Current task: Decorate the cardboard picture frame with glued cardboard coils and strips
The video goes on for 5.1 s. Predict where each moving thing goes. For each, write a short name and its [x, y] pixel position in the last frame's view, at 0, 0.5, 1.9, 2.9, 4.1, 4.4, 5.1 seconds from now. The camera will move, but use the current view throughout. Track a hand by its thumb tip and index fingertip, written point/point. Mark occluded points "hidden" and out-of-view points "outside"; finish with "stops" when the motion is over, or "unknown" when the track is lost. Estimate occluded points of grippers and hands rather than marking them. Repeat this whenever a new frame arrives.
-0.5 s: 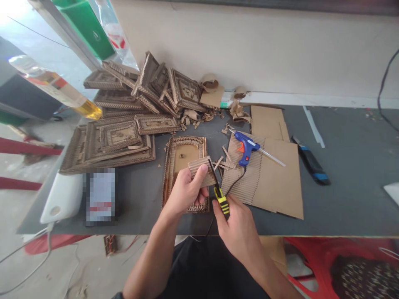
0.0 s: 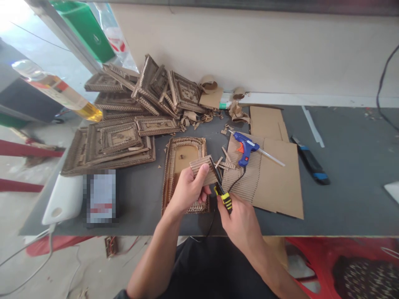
yellow and black snips: [224, 196] [220, 196] [228, 204] [225, 192] [225, 209] [225, 206] [228, 203]
small corrugated cardboard piece: [204, 170] [202, 171] [212, 182] [211, 177] [183, 164] [187, 160] [202, 165]
left hand: [209, 164]/[207, 188] [207, 164]/[206, 185] [217, 174]/[216, 200] [217, 169]/[214, 190] [185, 156]/[190, 177] [197, 164]/[196, 177] [208, 174]/[205, 189]
right hand: [220, 196]/[220, 206] [216, 197]/[217, 204] [215, 207]/[212, 213] [220, 196]/[216, 199] [212, 218]/[218, 228] [213, 214]/[221, 226] [214, 213]/[224, 224]

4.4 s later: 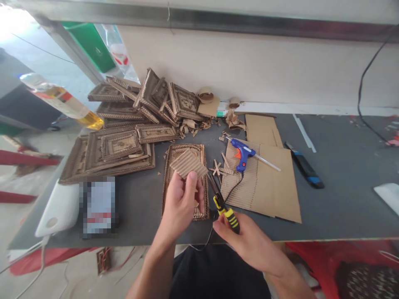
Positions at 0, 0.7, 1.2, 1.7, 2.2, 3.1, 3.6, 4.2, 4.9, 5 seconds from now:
yellow and black snips: [225, 212] [228, 209] [225, 207] [222, 203] [217, 201] [218, 204] [223, 208] [222, 206] [219, 199] [219, 199]
small corrugated cardboard piece: [188, 166] [202, 171] [201, 171] [199, 170] [196, 169] [198, 172] [202, 179] [202, 180] [202, 175] [203, 174]
left hand: [198, 170]/[196, 183] [208, 179]/[205, 195] [208, 178]/[205, 195] [207, 177]/[203, 192] [204, 175]/[199, 191] [205, 169]/[201, 182] [207, 174]/[205, 188] [209, 176]/[205, 192] [208, 171]/[203, 186] [209, 170]/[204, 184]
right hand: [214, 220]/[222, 232] [214, 218]/[225, 230] [213, 213]/[217, 225] [214, 206]/[213, 219] [211, 202]/[213, 214] [212, 220]/[214, 225] [211, 223]/[216, 227] [211, 219]/[216, 226] [212, 201]/[211, 210] [212, 201]/[212, 211]

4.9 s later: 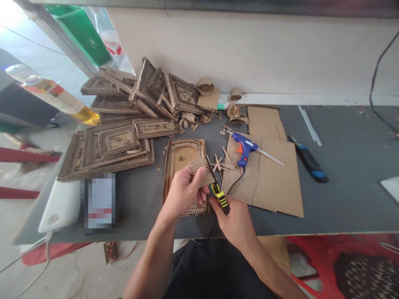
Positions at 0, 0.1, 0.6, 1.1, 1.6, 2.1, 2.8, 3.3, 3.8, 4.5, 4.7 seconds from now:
yellow and black snips: [219, 195] [220, 195] [218, 194] [220, 193] [226, 201] [234, 203] [234, 207] [227, 203] [227, 203] [222, 203] [221, 202]
small corrugated cardboard piece: [202, 171] [202, 171] [200, 171] [201, 173] [201, 166] [204, 168] [202, 161] [205, 162] [206, 164] [203, 164] [201, 163]
left hand: [208, 167]/[203, 182] [209, 166]/[204, 180] [208, 168]/[203, 181] [205, 169]/[203, 183] [208, 170]/[205, 181] [211, 171]/[209, 182] [208, 165]/[206, 176] [211, 165]/[208, 179] [213, 167]/[211, 179] [208, 167]/[207, 181] [207, 167]/[206, 181]
right hand: [212, 197]/[211, 205] [212, 197]/[213, 206] [213, 195]/[214, 205] [215, 197]/[216, 203] [224, 210]/[222, 217] [228, 210]/[227, 223] [224, 211]/[232, 234] [217, 213]/[216, 226] [216, 212]/[213, 225] stops

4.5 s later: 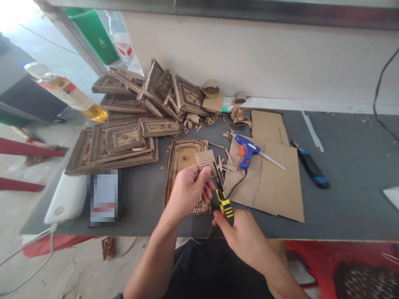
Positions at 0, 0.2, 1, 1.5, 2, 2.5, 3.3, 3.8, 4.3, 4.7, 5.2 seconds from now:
yellow and black snips: [224, 203] [223, 202] [223, 201] [221, 198] [218, 199] [218, 203] [227, 204] [226, 204] [224, 201] [225, 194] [220, 193]
small corrugated cardboard piece: [206, 164] [205, 163] [208, 162] [206, 161] [200, 167] [197, 165] [210, 172] [211, 179] [209, 176] [212, 172] [185, 159]
left hand: [212, 167]/[210, 180] [210, 167]/[209, 181] [212, 169]/[209, 183] [212, 166]/[209, 180] [208, 162]/[202, 173] [202, 162]/[200, 174] [214, 169]/[211, 180] [215, 173]/[213, 184] [214, 171]/[212, 181] [216, 167]/[214, 177] [190, 154]/[187, 165]
right hand: [216, 210]/[214, 224] [216, 209]/[213, 225] [217, 203]/[219, 222] [214, 201]/[217, 215] [215, 203]/[218, 217] [215, 220]/[215, 221] [217, 214]/[219, 220] [217, 206]/[212, 211] [214, 202]/[211, 206] [215, 194]/[215, 200] [218, 198]/[223, 214]

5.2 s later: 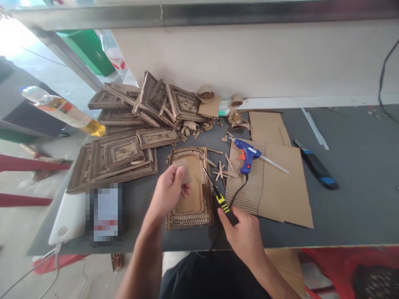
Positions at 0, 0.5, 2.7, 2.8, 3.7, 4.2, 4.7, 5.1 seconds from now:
yellow and black snips: [223, 203] [275, 197] [283, 195] stops
small corrugated cardboard piece: [183, 173] [191, 134] [193, 137] stops
thin cardboard strip: hidden hidden [213, 194] [211, 179] [217, 176] [217, 181] [216, 177] [214, 178]
left hand: [188, 166]/[187, 176] [202, 149]/[200, 139] [206, 196]/[206, 197] [207, 181]/[207, 182] [213, 179]/[216, 176] [212, 179]/[215, 182] [213, 178]/[215, 177] [211, 177]/[213, 178]
right hand: [221, 208]/[227, 224] [268, 204]/[273, 214] [240, 227]/[230, 232] [224, 196]/[219, 194] [220, 176]/[220, 176] [218, 183]/[219, 182] [217, 177]/[216, 172] [216, 177]/[214, 175]

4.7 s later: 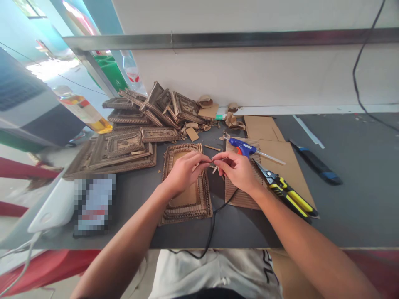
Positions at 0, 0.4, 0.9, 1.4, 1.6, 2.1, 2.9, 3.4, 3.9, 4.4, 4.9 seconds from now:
thin cardboard strip: [212, 164] [210, 165] [211, 163] [212, 162] [212, 164] [212, 166] [213, 173] [213, 171] [213, 172] stops
left hand: [209, 165]/[211, 165] [207, 163]/[209, 166] [207, 164]/[208, 165] [208, 164]/[209, 162] [209, 165]/[210, 165] [208, 165]/[209, 165] [214, 174]/[211, 173] [214, 173]/[212, 172] [215, 171]/[210, 171] [215, 170]/[210, 172] [213, 175]/[211, 175]
right hand: [213, 161]/[212, 160] [212, 163]/[210, 163] [209, 167]/[210, 162] [212, 163]/[213, 161] [212, 164]/[213, 162] [213, 166]/[213, 166] [211, 177]/[213, 174] [212, 170]/[214, 171] [212, 170]/[214, 172] [213, 170]/[214, 173] [213, 173]/[213, 176]

